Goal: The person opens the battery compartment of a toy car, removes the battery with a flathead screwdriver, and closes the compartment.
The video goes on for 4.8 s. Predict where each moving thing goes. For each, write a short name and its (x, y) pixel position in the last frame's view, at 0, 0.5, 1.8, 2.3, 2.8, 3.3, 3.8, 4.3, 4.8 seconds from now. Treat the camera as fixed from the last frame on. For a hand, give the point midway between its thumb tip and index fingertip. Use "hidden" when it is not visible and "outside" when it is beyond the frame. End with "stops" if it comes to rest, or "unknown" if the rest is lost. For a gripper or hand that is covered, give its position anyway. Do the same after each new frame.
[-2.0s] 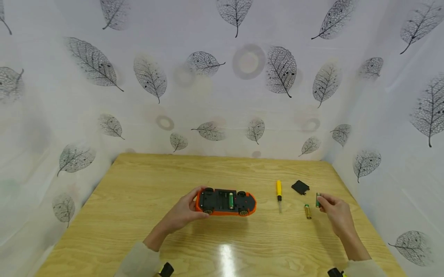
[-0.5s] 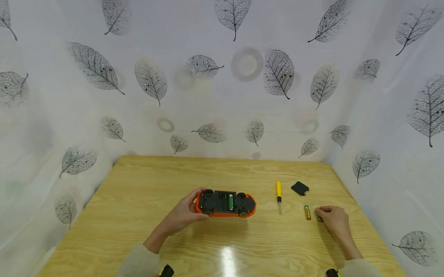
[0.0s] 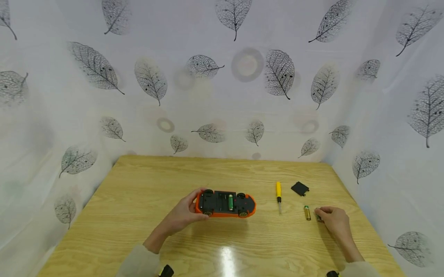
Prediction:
green AA battery: (230, 202) (230, 202) (230, 202) (230, 202) (230, 202) (235, 203) (236, 202) (237, 202) (240, 198)
right hand: (319, 209) (321, 208) (272, 186) (246, 190) (236, 195) (233, 200) (234, 200) (234, 199) (242, 196)

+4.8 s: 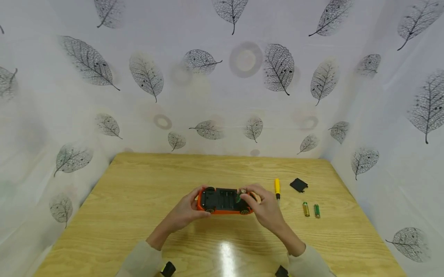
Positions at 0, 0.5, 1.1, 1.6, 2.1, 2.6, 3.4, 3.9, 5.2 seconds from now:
green AA battery: (239, 197) (267, 184) (294, 185) (306, 190) (307, 193) (297, 198) (291, 204) stops
right hand: (241, 195) (269, 181) (296, 180) (307, 184) (309, 187) (297, 195) (291, 200) (289, 202) (298, 193)

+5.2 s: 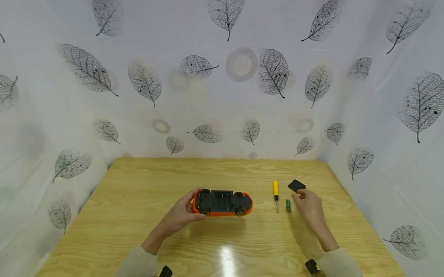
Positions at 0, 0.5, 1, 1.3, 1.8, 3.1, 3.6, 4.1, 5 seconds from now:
black battery compartment cover: (296, 185) (296, 185) (296, 185) (296, 186) (297, 185) (294, 179) (283, 180) (269, 185) (240, 195)
right hand: (295, 194) (305, 184) (305, 183) (302, 185) (300, 188) (295, 180) (285, 182) (270, 187) (240, 197)

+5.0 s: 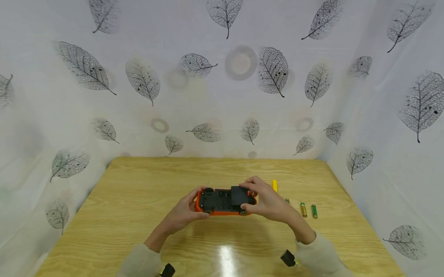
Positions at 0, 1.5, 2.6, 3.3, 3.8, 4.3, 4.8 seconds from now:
black battery compartment cover: (239, 195) (229, 200) (224, 197) stops
right hand: (239, 197) (228, 202) (231, 198) (232, 198) (231, 198) (231, 198) (239, 192)

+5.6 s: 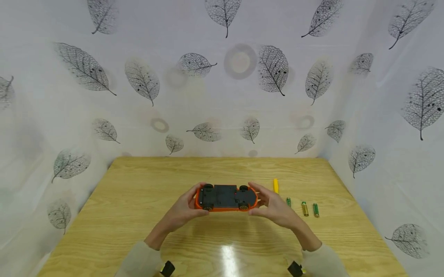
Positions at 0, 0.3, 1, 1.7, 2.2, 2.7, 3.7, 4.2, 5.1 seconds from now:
left hand: (209, 199) (209, 199) (206, 197) (197, 183) (202, 188) (203, 190) (206, 196) stops

